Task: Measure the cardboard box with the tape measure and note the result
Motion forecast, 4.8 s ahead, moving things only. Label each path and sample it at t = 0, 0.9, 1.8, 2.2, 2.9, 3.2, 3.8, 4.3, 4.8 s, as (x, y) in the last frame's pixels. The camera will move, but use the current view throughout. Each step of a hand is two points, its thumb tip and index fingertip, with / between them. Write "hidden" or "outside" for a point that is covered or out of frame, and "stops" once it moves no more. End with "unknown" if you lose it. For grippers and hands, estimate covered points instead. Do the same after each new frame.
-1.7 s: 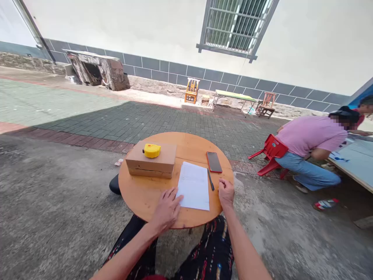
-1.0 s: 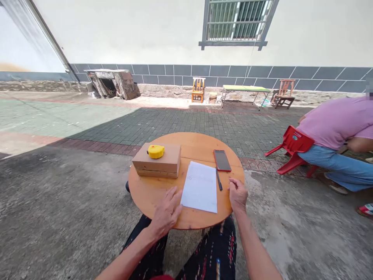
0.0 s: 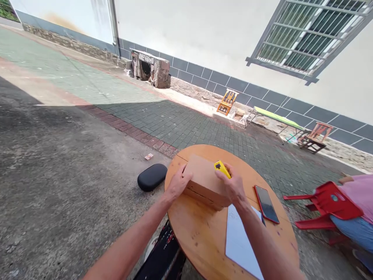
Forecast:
brown cardboard box: (206, 182) (203, 210) (205, 188) (204, 187) (204, 188) stops
yellow tape measure: (222, 170) (250, 230) (245, 209) (245, 196) (209, 176) (209, 176) (211, 176) (234, 175) (240, 178)
left hand: (192, 173)/(192, 165) (175, 214)/(168, 195) (180, 192)/(177, 177) (179, 202)/(174, 183) (180, 205)/(175, 186) stops
right hand: (217, 171)/(220, 164) (262, 228)/(254, 219) (252, 207)/(247, 201) (243, 195)/(243, 186) (232, 197)/(237, 189) (228, 203)/(230, 194) (212, 189)/(217, 172) (246, 171)/(231, 172) (247, 183)/(245, 178)

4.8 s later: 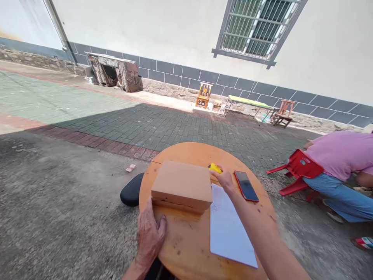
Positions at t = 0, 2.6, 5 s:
yellow tape measure: (215, 169) (255, 240) (245, 200)
left hand: (160, 214)/(150, 198) outside/(169, 258) (149, 189)/(142, 198)
right hand: (219, 173)/(218, 168) (274, 226)/(245, 232) (249, 217)/(242, 199)

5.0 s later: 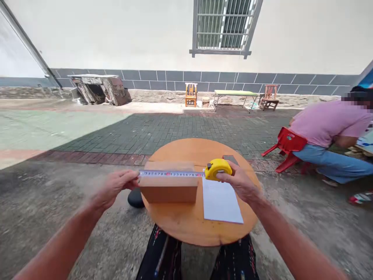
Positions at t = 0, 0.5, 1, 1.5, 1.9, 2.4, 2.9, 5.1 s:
brown cardboard box: (169, 183) (169, 183) (169, 183) (169, 183) (169, 183) (169, 183) (169, 183) (175, 171)
yellow tape measure: (219, 169) (210, 155) (210, 158) (210, 160) (213, 175) (193, 208) (167, 249) hidden
left hand: (140, 172)/(137, 182) (145, 167)/(140, 174) (148, 166)/(140, 172) (150, 168)/(140, 172) (146, 154)/(142, 161) (176, 155)/(168, 160) (171, 161)/(166, 163) (156, 166)/(162, 162)
right hand: (214, 175)/(212, 166) (207, 160)/(206, 154) (209, 161)/(207, 159) (208, 163)/(206, 161) (206, 183)/(208, 174) unknown

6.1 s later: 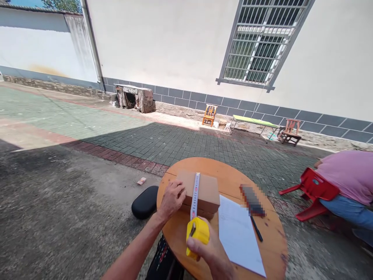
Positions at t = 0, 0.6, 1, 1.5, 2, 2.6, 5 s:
yellow tape measure: (198, 236) (199, 234) (216, 277) outside outside outside (197, 180)
left hand: (184, 191)/(187, 190) (185, 191)/(187, 190) (181, 182)/(180, 177) (182, 197)/(177, 193) (195, 233)/(189, 227) (201, 261)/(204, 266) (179, 203)/(170, 188)
right hand: (189, 240)/(188, 225) (192, 242)/(191, 219) outside/(200, 251) outside/(204, 275) outside/(210, 263) outside/(208, 265) (212, 208)/(212, 197)

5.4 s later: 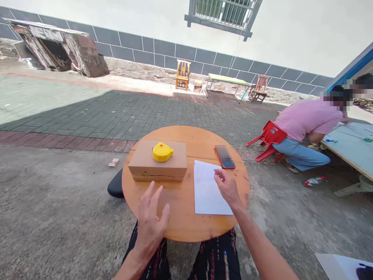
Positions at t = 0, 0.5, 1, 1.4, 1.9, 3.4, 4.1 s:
black pen: (228, 178) (229, 176) (211, 162) (222, 159) (240, 191) (249, 198) (237, 192)
left hand: (165, 203)/(161, 188) (212, 222)/(213, 206) (207, 227)/(212, 210) (207, 230)/(210, 213) (210, 230)/(210, 213) (211, 233)/(209, 213) (214, 234)/(208, 213)
right hand: (216, 176)/(213, 172) (234, 183)/(231, 183) (218, 166)/(214, 168) (227, 167)/(222, 164) (243, 199)/(238, 191) (246, 193)/(241, 191) (233, 193)/(229, 184)

